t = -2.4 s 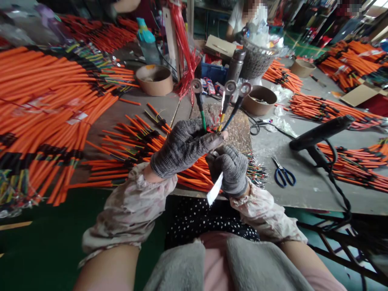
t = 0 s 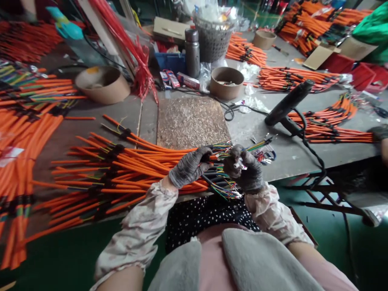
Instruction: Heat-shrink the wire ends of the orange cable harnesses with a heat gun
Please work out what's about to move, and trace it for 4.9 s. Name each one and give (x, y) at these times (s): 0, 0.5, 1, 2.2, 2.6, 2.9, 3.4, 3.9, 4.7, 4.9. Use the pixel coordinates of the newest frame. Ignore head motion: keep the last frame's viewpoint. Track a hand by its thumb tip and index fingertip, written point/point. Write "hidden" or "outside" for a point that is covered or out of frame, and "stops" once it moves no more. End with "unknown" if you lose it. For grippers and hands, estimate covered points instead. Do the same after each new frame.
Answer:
small red and white packet: (239, 165) (239, 161) (228, 153) hidden hidden hidden hidden hidden hidden hidden
bundle of orange cable harnesses: (136, 171) (136, 171) (136, 171) (136, 171) (136, 171) (136, 171) (141, 170) (138, 167) (157, 115) (156, 116)
orange harness with ring terminals: (164, 150) (176, 146) (166, 147) (152, 145) (152, 145) (152, 145) hidden hidden hidden hidden
left hand: (207, 161)/(208, 156) (219, 161)/(224, 154) (213, 133)/(211, 136) (203, 144)/(207, 141) (204, 142)/(207, 138) (205, 142)/(207, 143) (206, 148)/(209, 149) (157, 197)/(156, 181) (147, 130)/(146, 128) (146, 133)/(144, 129)
right hand: (242, 153)/(236, 158) (238, 147)/(229, 157) (230, 143)/(219, 135) (250, 109)/(251, 113) (221, 149)/(218, 128) (217, 189)/(215, 163) (225, 183)/(210, 151) (223, 165)/(207, 152) (216, 118)/(210, 104) (207, 159)/(209, 155)

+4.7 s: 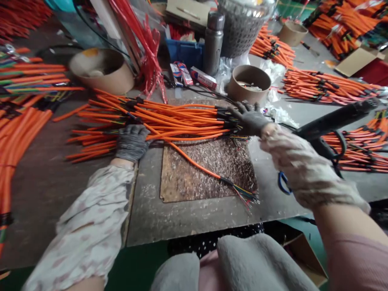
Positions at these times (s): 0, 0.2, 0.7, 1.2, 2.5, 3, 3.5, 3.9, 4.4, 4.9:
orange cable harness: (188, 159) (185, 158) (159, 136) (151, 171) (171, 182) (176, 185) (172, 187) (173, 189) stops
left hand: (153, 137)/(151, 134) (152, 140)/(150, 134) (147, 134)/(145, 127) (111, 174)/(125, 171) (142, 188)/(152, 185) (151, 186)/(154, 182) (147, 187)/(150, 182) (152, 180)/(153, 171) (163, 144)/(161, 139) (133, 142)/(133, 134)
right hand: (236, 131)/(231, 112) (222, 180)/(224, 174) (226, 140)/(224, 128) (219, 169)/(217, 165) (245, 180)/(242, 164) (239, 180)/(236, 177) (243, 183)/(238, 183) (239, 177)/(236, 173) (231, 136)/(226, 133) (251, 145)/(245, 141)

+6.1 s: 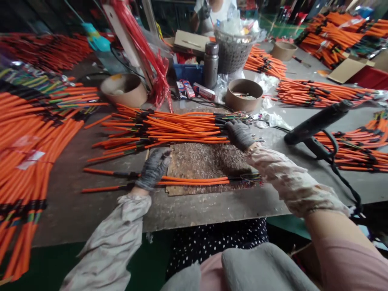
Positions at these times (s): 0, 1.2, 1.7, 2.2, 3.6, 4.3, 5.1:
orange cable harness: hidden hidden hidden hidden hidden (168, 141) (169, 171)
right hand: (223, 129)/(223, 127) (231, 175)/(230, 175) (224, 130)/(222, 130) (227, 130)/(220, 125) (232, 138)/(229, 137) (237, 153)/(231, 151) (238, 140)/(236, 138)

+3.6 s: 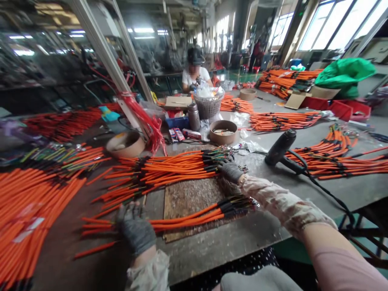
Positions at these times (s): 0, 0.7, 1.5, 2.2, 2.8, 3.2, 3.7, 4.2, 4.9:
orange cable harness: hidden (164, 189) (168, 215) hidden hidden hidden hidden hidden hidden
orange cable harness: hidden hidden hidden (156, 203) (168, 213) hidden hidden hidden hidden
orange cable harness: hidden hidden hidden hidden hidden (166, 176) (146, 196) (168, 213) hidden
left hand: (128, 212)/(128, 207) (127, 185)/(140, 183) (126, 220)/(133, 216) unknown
right hand: (221, 170)/(218, 170) (222, 186)/(218, 186) (226, 171)/(225, 169) (223, 190)/(220, 190) (211, 171)/(211, 170) (203, 169)/(201, 167) (212, 187)/(210, 186) (207, 173)/(206, 173) (207, 181)/(206, 180)

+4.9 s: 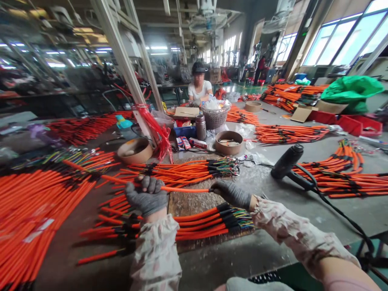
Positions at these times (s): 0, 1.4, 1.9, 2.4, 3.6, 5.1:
orange cable harness: (170, 189) (171, 220) hidden hidden hidden hidden
left hand: (128, 181)/(139, 180) (153, 213)/(146, 216) (161, 217)/(158, 223) (167, 210)/(167, 207) (120, 180)/(134, 182) (131, 215)/(122, 208)
right hand: (213, 191)/(212, 190) (225, 203)/(222, 204) (225, 206)/(222, 207) (218, 177)/(213, 177) (218, 184)/(216, 183) unknown

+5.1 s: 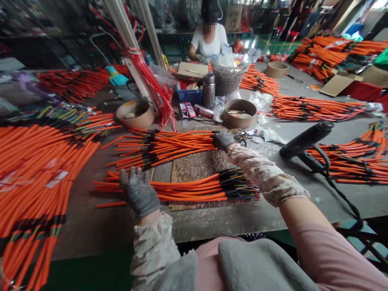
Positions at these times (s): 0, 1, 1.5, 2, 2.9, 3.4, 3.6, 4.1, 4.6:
orange cable harness: hidden (178, 137) (156, 171) (173, 181) hidden hidden hidden hidden hidden
orange cable harness: hidden hidden hidden hidden (189, 122) (157, 172) (163, 180) (174, 180) hidden
left hand: (133, 177)/(124, 169) (143, 123)/(154, 126) (84, 170)/(110, 161) (123, 172)/(123, 168) (136, 96)/(163, 105) (101, 165)/(110, 167) (115, 176)/(123, 178) (188, 178)/(186, 180) (186, 179)/(186, 180)

